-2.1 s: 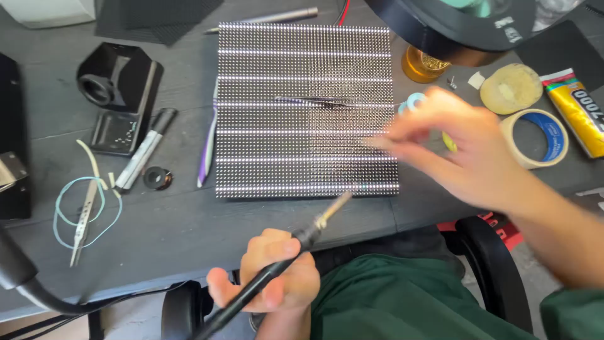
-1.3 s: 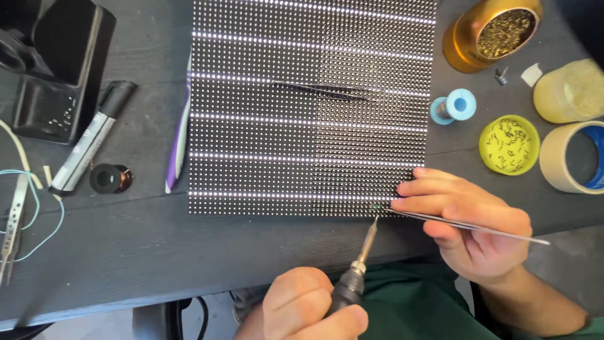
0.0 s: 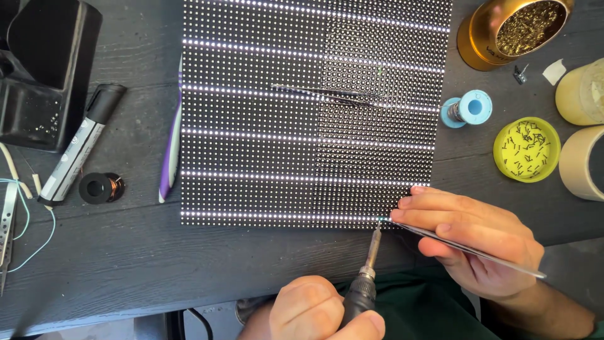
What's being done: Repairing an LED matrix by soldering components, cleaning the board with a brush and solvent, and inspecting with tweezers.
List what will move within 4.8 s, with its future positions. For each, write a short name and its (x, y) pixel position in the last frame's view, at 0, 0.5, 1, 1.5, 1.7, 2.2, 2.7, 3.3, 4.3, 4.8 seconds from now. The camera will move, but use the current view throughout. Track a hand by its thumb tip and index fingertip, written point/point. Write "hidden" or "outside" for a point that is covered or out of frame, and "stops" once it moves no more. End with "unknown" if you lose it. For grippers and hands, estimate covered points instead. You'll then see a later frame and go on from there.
left hand: (345, 292)/(371, 327) (363, 300)/(382, 312) (370, 302)/(384, 308) (367, 305)/(387, 310) (362, 304)/(382, 314) (363, 303)/(385, 313) (371, 313)/(389, 309) (362, 309)/(382, 317) (358, 308)/(381, 318) (362, 313)/(383, 313)
right hand: (431, 250)/(439, 229) (432, 249)/(440, 228) (430, 245)/(440, 226) (428, 244)/(440, 226) (430, 246)/(440, 227) (429, 245)/(439, 225) (429, 243)/(441, 224) (429, 245)/(440, 226) (426, 245)/(437, 223) (426, 243)/(423, 228)

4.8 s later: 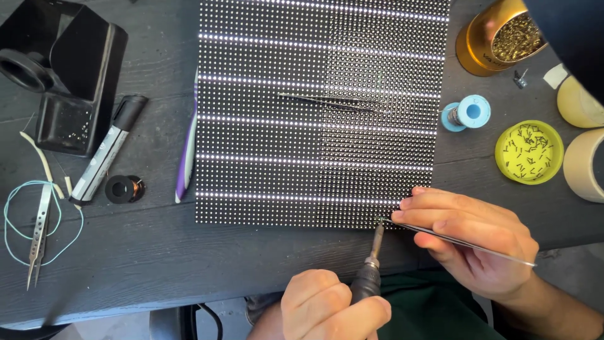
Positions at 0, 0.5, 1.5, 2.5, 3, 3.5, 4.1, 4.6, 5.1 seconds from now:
black soldering iron: (365, 289) (365, 290) (364, 290) (364, 290) (364, 291) (365, 291) (355, 300) (354, 301) (361, 308)
left hand: (358, 303)/(379, 305) (356, 311)/(382, 304) (356, 318)/(380, 308) (355, 317)/(378, 310) (364, 324)/(380, 305) (362, 322)/(381, 307) (353, 315)/(371, 316) (348, 299)/(365, 323) (362, 320)/(371, 329)
right hand: (422, 240)/(421, 226) (421, 239)/(418, 223) (422, 238)/(406, 220) (422, 238)/(406, 220) (421, 239)/(402, 222) (424, 241)/(424, 228) (421, 241)/(404, 221) (425, 240)/(407, 221) (434, 248)/(443, 233)

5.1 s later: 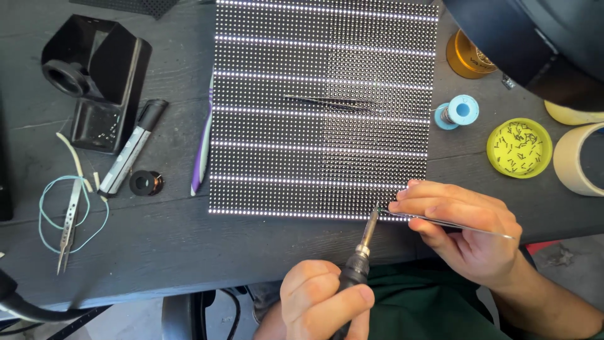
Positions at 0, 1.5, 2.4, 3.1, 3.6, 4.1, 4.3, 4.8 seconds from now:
black soldering iron: (353, 277) outside (513, 334) (454, 298) (436, 283) (437, 279) (436, 275) (430, 273)
silver curved-tip tweezers: (450, 225) outside (375, 179) (363, 182) (362, 198) stops
left hand: (355, 288)/(362, 294) outside (415, 209)/(399, 206) (387, 194)/(386, 193) stops
right hand: (419, 226)/(427, 212) outside outside (431, 316)/(445, 333) (423, 296)/(424, 299) (415, 300)/(420, 307) (420, 293)/(424, 303) (414, 294)/(413, 299)

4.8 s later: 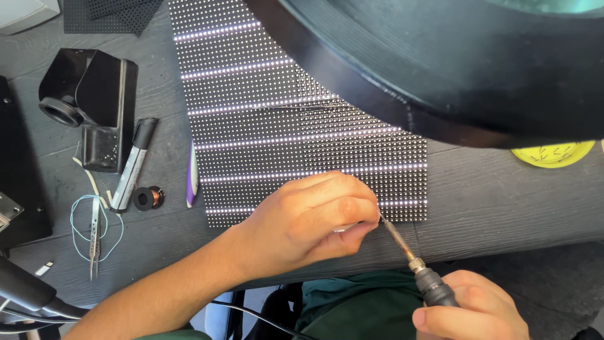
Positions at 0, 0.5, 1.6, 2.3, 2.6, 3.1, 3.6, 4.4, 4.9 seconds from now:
black soldering iron: (439, 294) (435, 293) (432, 294) (430, 292) (431, 293) (431, 295) (446, 297) (505, 288) outside
silver curved-tip tweezers: (344, 228) (345, 227) (346, 228) (345, 227) (347, 229) (347, 231) (351, 232) (314, 189) (340, 281)
left hand: (373, 222)/(373, 219) (372, 223)/(371, 221) (371, 227)/(372, 222) (369, 225)/(369, 225) (371, 227)/(371, 228) (370, 230)/(370, 230) (377, 233)/(375, 232) (343, 202)/(347, 189) (376, 288)/(393, 272)
right hand: (419, 318)/(420, 322) (418, 321)/(419, 316) (417, 328)/(415, 316) (433, 329)/(410, 314) (438, 331)/(411, 318) (434, 335)/(410, 321) (432, 336)/(425, 319) (527, 290)/(518, 338) outside

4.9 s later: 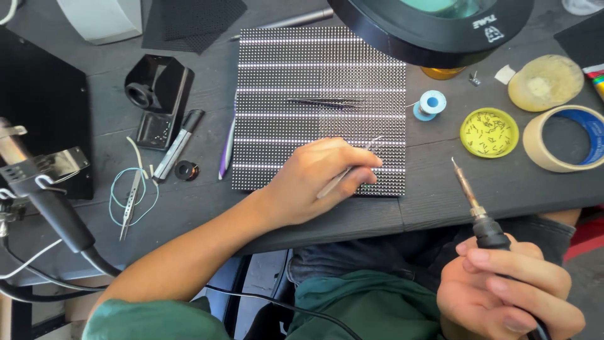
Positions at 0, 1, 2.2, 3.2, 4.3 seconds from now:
black soldering iron: (494, 244) (49, 163) (122, 124) stops
silver curved-tip tweezers: (345, 172) outside hidden (254, 148) (338, 145)
purple and white toothbrush: (229, 142) (229, 142) (229, 142) (229, 142) (320, 139)
clear spray bottle: (582, 6) (582, 6) (582, 6) hidden (410, 256)
left hand: (367, 173)/(377, 164) outside (91, 183)/(109, 165) (233, 142)/(224, 137) (279, 165)/(288, 159)
right hand: (531, 317)/(505, 283) (378, 319)/(367, 289) (426, 264)/(442, 211) (520, 10)/(525, 4) (394, 277)/(390, 214)

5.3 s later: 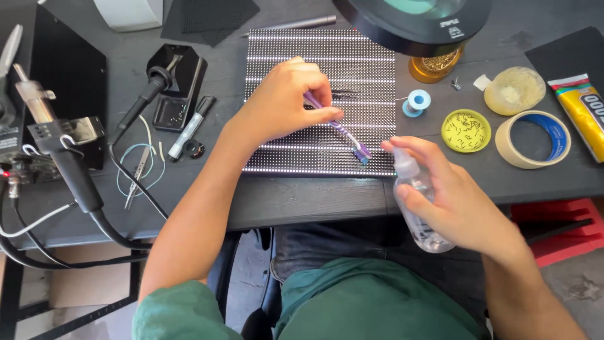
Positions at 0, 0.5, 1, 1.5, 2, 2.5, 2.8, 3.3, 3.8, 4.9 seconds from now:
purple and white toothbrush: (334, 124) (333, 136) (331, 125) (329, 131) (331, 144) (329, 140) (325, 130) (331, 144) (336, 139) (333, 144)
left hand: (341, 115)/(321, 112) (342, 128)/(327, 121) (340, 128)/(323, 120) (340, 137)/(323, 127) (339, 141)/(318, 132) (333, 136)/(314, 130) (332, 137)/(313, 129) (336, 139)/(317, 133) (338, 137)/(318, 131) (337, 143)/(318, 134)

